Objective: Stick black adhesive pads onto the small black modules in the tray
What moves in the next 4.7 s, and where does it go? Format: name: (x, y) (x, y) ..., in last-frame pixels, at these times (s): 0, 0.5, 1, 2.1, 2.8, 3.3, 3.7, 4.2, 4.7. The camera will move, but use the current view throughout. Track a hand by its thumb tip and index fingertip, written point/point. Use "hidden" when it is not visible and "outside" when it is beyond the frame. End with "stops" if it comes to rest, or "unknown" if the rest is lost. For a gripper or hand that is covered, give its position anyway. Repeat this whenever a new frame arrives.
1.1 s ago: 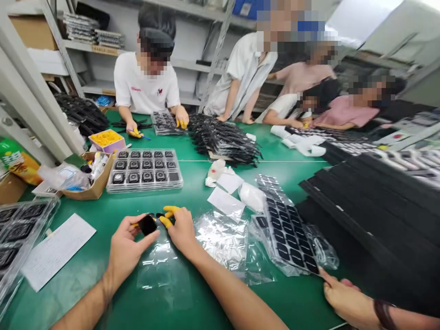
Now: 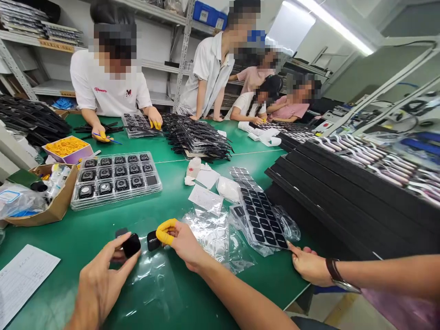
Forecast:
small black watch module: (131, 245) (146, 257) (145, 257) (145, 255) (147, 256) (153, 182) stops
small black watch module: (136, 182) (136, 182) (136, 182) (136, 182) (136, 182) (136, 184) (142, 195) (153, 270) (140, 253)
black adhesive pad: (154, 240) (145, 257) (145, 257) (145, 255) (147, 256) (153, 182) stops
small white wiping cloth: (190, 180) (190, 180) (190, 180) (190, 180) (190, 180) (190, 180) (190, 180) (190, 180) (192, 192)
left hand: (138, 253)/(131, 236) (151, 270)/(146, 246) (151, 271)/(145, 249) (151, 269)/(144, 248) (150, 268)/(146, 246) (136, 185)/(133, 185) (149, 199)/(145, 203) (156, 264)/(158, 264) (150, 268)/(141, 247)
right hand: (153, 245)/(158, 232) (144, 253)/(151, 248) (141, 254)/(149, 249) (147, 248)/(154, 239) (146, 254)/(147, 232) (152, 179)/(152, 174) (173, 225)/(171, 217) (178, 237)/(176, 246) (182, 194)/(183, 193)

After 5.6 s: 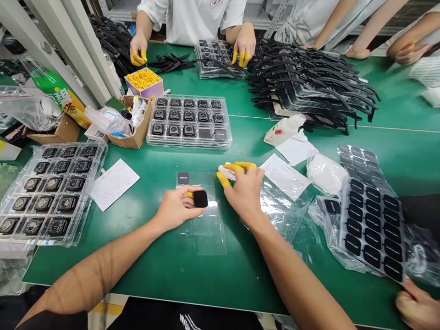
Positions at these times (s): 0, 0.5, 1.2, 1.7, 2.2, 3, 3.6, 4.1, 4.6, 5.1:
small black watch module: (200, 198) (165, 162) (164, 162) (166, 164) (159, 162) (197, 197) stops
black adhesive pad: (183, 178) (183, 178) (182, 175) (180, 180) (211, 202) (197, 196) stops
small white wiping cloth: (227, 172) (240, 160) stops
left hand: (207, 213)/(203, 192) (177, 170)/(164, 155) (174, 171)/(166, 157) (176, 174)/(170, 160) (169, 174)/(167, 158) (199, 208)/(202, 190) stops
right hand: (213, 175)/(215, 171) (185, 177)/(188, 170) (186, 177)/(186, 177) (183, 182)/(184, 182) (214, 194)/(216, 192) (198, 191)/(204, 191) (199, 191)/(205, 191) (199, 191)/(205, 191) (204, 197)/(210, 181) (202, 200)/(199, 184)

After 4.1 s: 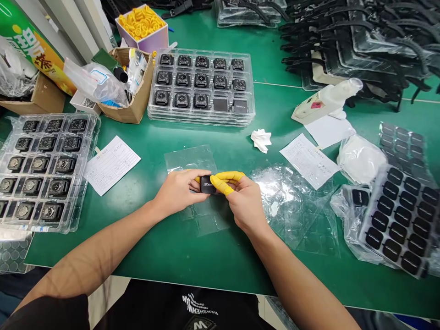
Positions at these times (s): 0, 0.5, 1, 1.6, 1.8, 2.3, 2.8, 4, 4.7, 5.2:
small black watch module: (207, 184) (206, 183) (205, 182) (220, 100) stops
small black watch module: (201, 102) (201, 102) (201, 102) (201, 102) (199, 98) (199, 97) (213, 193) (200, 177) (199, 175) (197, 173)
black adhesive pad: (207, 184) (206, 183) (205, 182) (220, 100) stops
small white wiping cloth: (261, 139) (261, 139) (261, 139) (261, 139) (261, 139) (261, 139) (261, 139) (211, 176) (209, 167) (343, 131)
left hand: (207, 195)/(212, 176) (207, 196)/(210, 176) (206, 195)/(209, 174) (216, 180)/(220, 174) (203, 103)/(206, 97) (198, 92)/(200, 101) (237, 213)/(215, 203) (204, 193)/(205, 170) (205, 191)/(203, 170) (209, 185)/(202, 165)
right hand: (211, 179)/(217, 177) (216, 185)/(224, 167) (213, 188)/(209, 169) (222, 93)/(222, 88) (249, 100)/(247, 96) (236, 172)/(229, 171) (222, 203)/(209, 203) (205, 178)/(201, 176) (214, 168)/(210, 168) (348, 122)/(339, 124)

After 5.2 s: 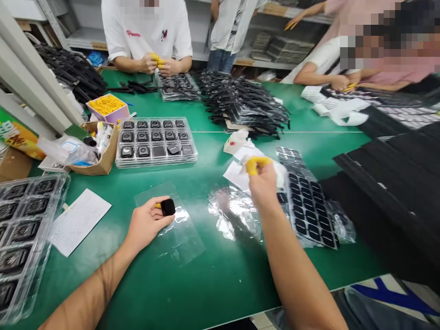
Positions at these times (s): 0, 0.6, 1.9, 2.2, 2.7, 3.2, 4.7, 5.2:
small black watch module: (168, 207) (169, 207) (171, 209) (171, 208) (171, 208) (169, 208) (149, 189) (149, 187)
small white wiping cloth: (249, 162) (245, 130) (178, 207) (173, 205) (173, 205) (169, 208) (189, 164) (189, 164)
left hand: (177, 216)/(170, 200) (177, 215)/(171, 201) (177, 220)/(172, 201) (176, 220)/(172, 202) (177, 220)/(172, 201) (177, 219)/(171, 201) (163, 197)/(147, 180) (160, 202)/(147, 183)
right hand: (247, 158)/(246, 158) (248, 131)/(246, 130) (176, 206)/(173, 205) (173, 205)/(171, 205) (173, 205)/(172, 206) (175, 201)/(176, 202) (319, 212)/(347, 218) unknown

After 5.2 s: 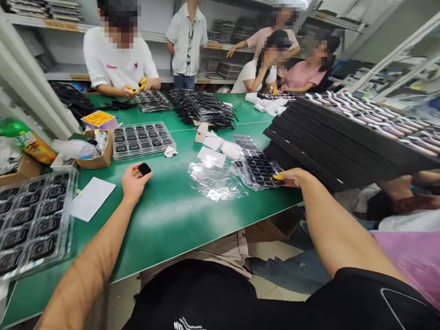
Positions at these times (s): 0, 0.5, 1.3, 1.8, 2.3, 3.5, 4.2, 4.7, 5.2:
small black watch module: (144, 169) (144, 175) (135, 170) (162, 176) (161, 178) (159, 177) (163, 180) stops
black adhesive pad: hidden hidden hidden hidden (177, 198) (173, 195) (167, 186) (163, 179) (163, 179)
partly used sheet of black pads: hidden hidden (170, 180) (164, 188) (158, 189) stops
left hand: (154, 174)/(142, 165) (152, 180)/(144, 170) (143, 170)/(132, 165) (168, 182)/(160, 172) (167, 183)/(160, 173) (166, 179)/(158, 172) (167, 184)/(162, 174) stops

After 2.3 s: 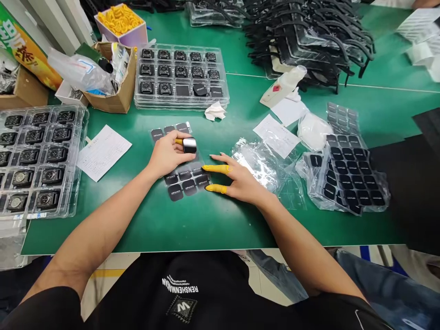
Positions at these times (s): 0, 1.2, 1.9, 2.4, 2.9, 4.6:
small black watch module: (189, 146) (187, 144) (190, 149) (191, 151) (191, 151) (181, 84)
black adhesive pad: (203, 182) (199, 176) (195, 161) (192, 150) (192, 150) (181, 84)
left hand: (196, 159)/(190, 140) (197, 154)/(187, 137) (196, 160)/(192, 141) (197, 161)/(193, 143) (197, 161)/(193, 144) (156, 93)/(160, 86)
right hand: (208, 187)/(203, 170) (202, 171)/(200, 163) (228, 152)/(226, 161) (193, 141)/(198, 144) (193, 140)/(199, 143) unknown

